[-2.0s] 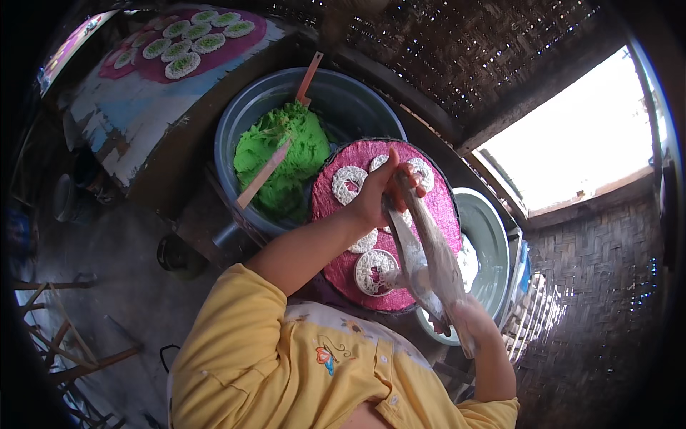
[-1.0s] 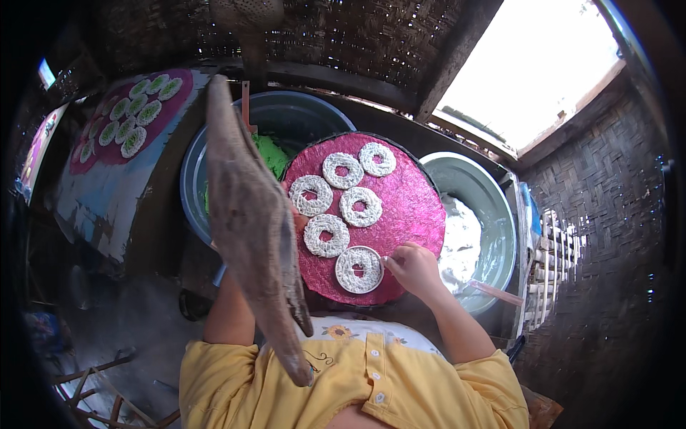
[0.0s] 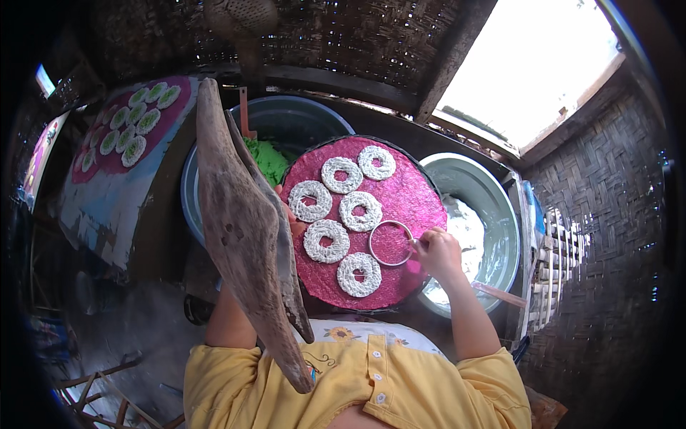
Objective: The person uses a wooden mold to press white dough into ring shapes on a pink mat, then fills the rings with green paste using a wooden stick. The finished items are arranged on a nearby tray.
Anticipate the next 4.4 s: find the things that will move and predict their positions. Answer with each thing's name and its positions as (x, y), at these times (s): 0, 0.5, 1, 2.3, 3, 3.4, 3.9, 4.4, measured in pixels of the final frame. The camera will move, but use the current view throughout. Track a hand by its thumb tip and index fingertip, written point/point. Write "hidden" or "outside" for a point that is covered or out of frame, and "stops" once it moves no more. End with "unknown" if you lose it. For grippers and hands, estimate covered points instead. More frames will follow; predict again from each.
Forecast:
wooden press plunger with white piston: (238, 231) (417, 201) (444, 221) (405, 214) (251, 229) (213, 241) (217, 242) (213, 250)
wooden press barrel for white dough: (283, 247) (385, 212) (420, 232) (382, 227) hidden hidden hidden hidden
thin ring mold: (391, 243) (391, 245) (391, 246) (391, 246) (387, 242) (394, 238) (404, 199) (392, 243)
left hand: (258, 227)/(273, 204) (389, 248)/(391, 176) (362, 126)/(397, 121) (308, 103)/(360, 96) (263, 238)/(264, 206) (211, 221)/(224, 212) (220, 218)/(234, 207) (213, 220)/(226, 201)
right hand: (418, 243)/(422, 244) (432, 273)/(398, 282) (471, 245)/(449, 270) (424, 262)/(423, 263) (415, 236)/(420, 238) (412, 238)/(417, 239) (423, 198)/(430, 199) (440, 196)/(443, 194)

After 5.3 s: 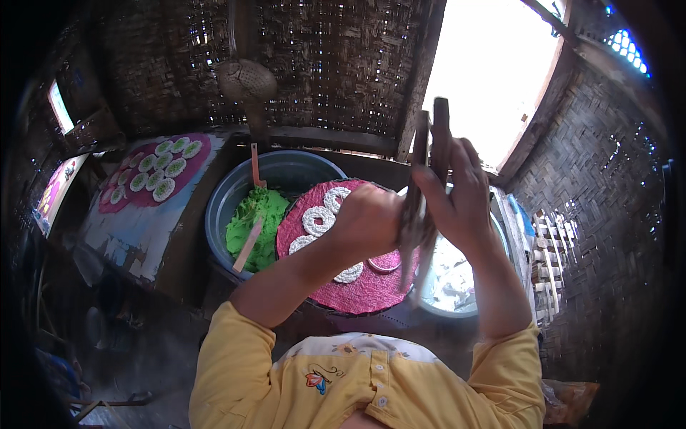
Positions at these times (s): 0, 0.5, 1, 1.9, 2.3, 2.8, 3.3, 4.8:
wooden press plunger with white piston: (436, 198) (513, 275) (430, 228) (222, 286) (213, 306) (228, 305) (254, 297) (324, 313)
wooden press barrel for white dough: (413, 209) (338, 245) (305, 227) (157, 229) (136, 241) (145, 238) (150, 247) (319, 232)
wood-handled white dough spatula: (499, 290) (499, 290) (499, 290) (498, 279) (480, 295) (471, 298) (487, 290) (440, 226)
left hand: (411, 223)/(396, 213) (338, 265)/(344, 244) (324, 257)/(333, 219) (156, 281)/(166, 259) (146, 294)/(154, 272) (160, 293)/(164, 273) (170, 290)/(167, 267) (323, 241)/(318, 210)
right hand: (421, 180)/(435, 151) (516, 231)/(528, 188) (494, 260)/(495, 231) (492, 283)/(493, 287) (475, 301)/(474, 301) (460, 303)/(463, 303) (473, 295)/(479, 298) (440, 233)/(451, 221)

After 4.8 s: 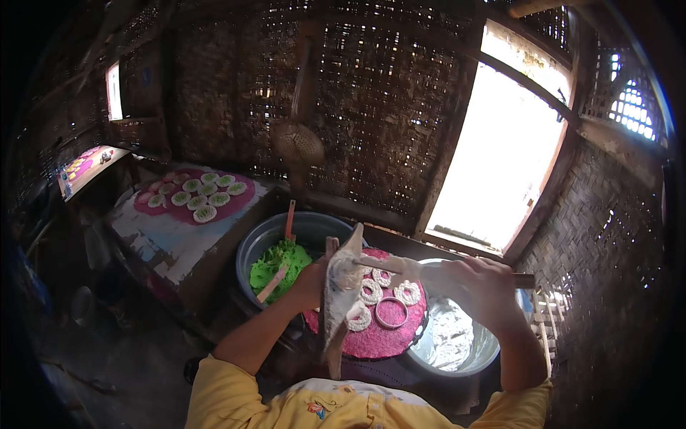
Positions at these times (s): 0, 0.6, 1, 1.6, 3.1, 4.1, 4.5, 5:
wooden press plunger with white piston: (333, 349) (341, 347) (380, 324) (385, 333) (435, 280) (462, 277) (441, 282) (422, 284)
wooden press barrel for white dough: (343, 281) (358, 287) (373, 269) (375, 266) (367, 291) (414, 312) (413, 300) (401, 296)
wood-handled white dough spatula: (439, 272) (401, 296) (408, 262) (417, 313) hidden hidden (474, 345) (474, 345)
left hand: (346, 287)/(345, 263) (357, 298)/(361, 281) (369, 280)/(368, 259) (378, 273)/(379, 261) (376, 322)/(380, 293) (403, 260)/(428, 192) (389, 227)/(405, 224) (360, 225)/(378, 224)
right hand: (440, 281)/(449, 274) (386, 305)/(386, 290) (424, 288)/(426, 282) (431, 315)/(436, 310) (411, 331)/(441, 261) (487, 320)/(423, 340) (465, 300)/(430, 327) (439, 312)/(424, 325)

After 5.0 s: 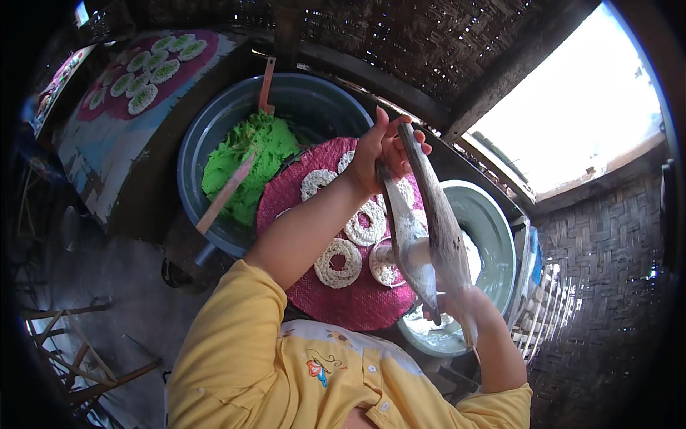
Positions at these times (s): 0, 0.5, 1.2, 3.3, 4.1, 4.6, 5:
wooden press plunger with white piston: (448, 241) (455, 254) (445, 209) (124, 263) (435, 263) (437, 291) (406, 278)
wooden press barrel for white dough: (413, 249) (426, 263) (412, 208) (179, 272) (391, 261) (405, 302) (379, 292)
thin ring mold: (390, 263) (390, 263) (390, 263) (362, 301) (365, 306) stops
left hand: (374, 111)/(405, 118) (395, 135)/(415, 145) (408, 226)/(417, 187) (229, 274)/(200, 261) (379, 287)/(398, 257) (359, 154)/(411, 161) (317, 147)/(364, 150)
right hand: (456, 291)/(429, 284) (466, 303)/(446, 297) (456, 274)/(432, 237) (389, 305)/(395, 309) (411, 317)/(379, 320) (464, 313)/(424, 324) (436, 303)/(411, 318)

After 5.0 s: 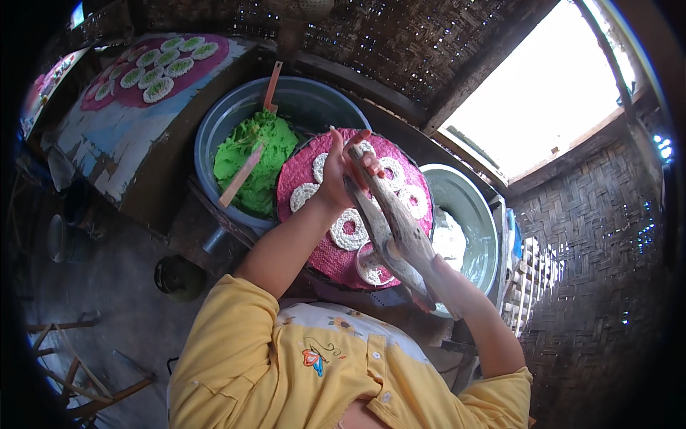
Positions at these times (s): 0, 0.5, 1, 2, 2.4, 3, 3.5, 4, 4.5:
wooden press plunger with white piston: (409, 234) (415, 239) (387, 225) hidden hidden hidden hidden hidden hidden
wooden press barrel for green paste: hidden hidden hidden (223, 244) (231, 247) (367, 248) (240, 169) (167, 111) (80, 101)
wooden press plunger with green-stained piston: hidden hidden hidden (230, 238) (245, 240) (395, 218) (194, 214) (326, 175) (156, 112)
wooden green paste spatula: (242, 176) (242, 176) (242, 176) (242, 176) (242, 176) (242, 176) (242, 176) (242, 176) (253, 190)
left hand: (329, 131)/(368, 132) (350, 146)/(383, 154) (296, 81)/(345, 81) (228, 247)/(219, 231) (252, 264)/(232, 236) (327, 226)/(314, 225) (207, 201)/(206, 182) (177, 142)/(187, 123) (83, 102)/(108, 82)
right hand: (436, 255)/(415, 276) (447, 266)/(438, 289) (405, 299)/(413, 272) (368, 324)/(388, 304) (416, 320)/(408, 285) (407, 180)/(528, 78) (180, 251)/(156, 218) (451, 123)/(526, 111) (239, 182)/(256, 164)

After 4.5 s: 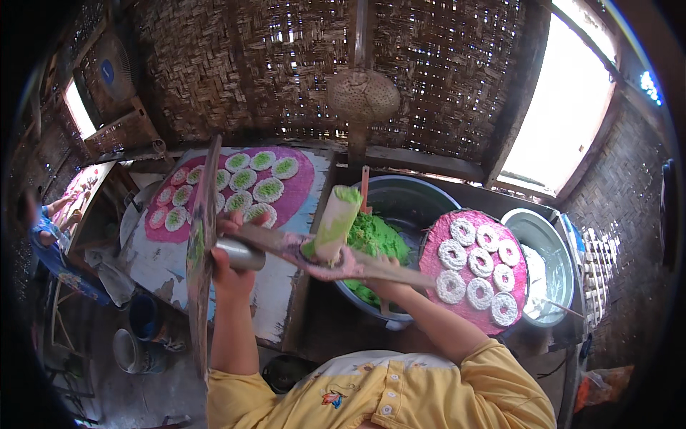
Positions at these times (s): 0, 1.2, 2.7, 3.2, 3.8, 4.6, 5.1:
wooden press barrel for green paste: (200, 255) (194, 263) (331, 245) (351, 256) (301, 222) (343, 235) (335, 231)
wooden press plunger with green-stained piston: (325, 258) (289, 295) (340, 307) (336, 298) (331, 286) (371, 288) (363, 291)
wooden green paste spatula: (384, 290) (367, 255) (435, 221) (410, 242) (445, 204) (393, 228) (387, 226)
left hand: (212, 258)/(229, 228) (226, 275)/(226, 254) (343, 253)/(336, 221) (363, 267)/(358, 228) (325, 240)/(315, 206) (327, 208)/(342, 200) (343, 236)/(340, 203)
right hand: (364, 285)/(372, 265) (368, 264)/(364, 263) (474, 224)/(482, 207) (412, 251)/(428, 247) (483, 209)/(486, 193) (420, 247)/(428, 237) (405, 240)/(413, 229)

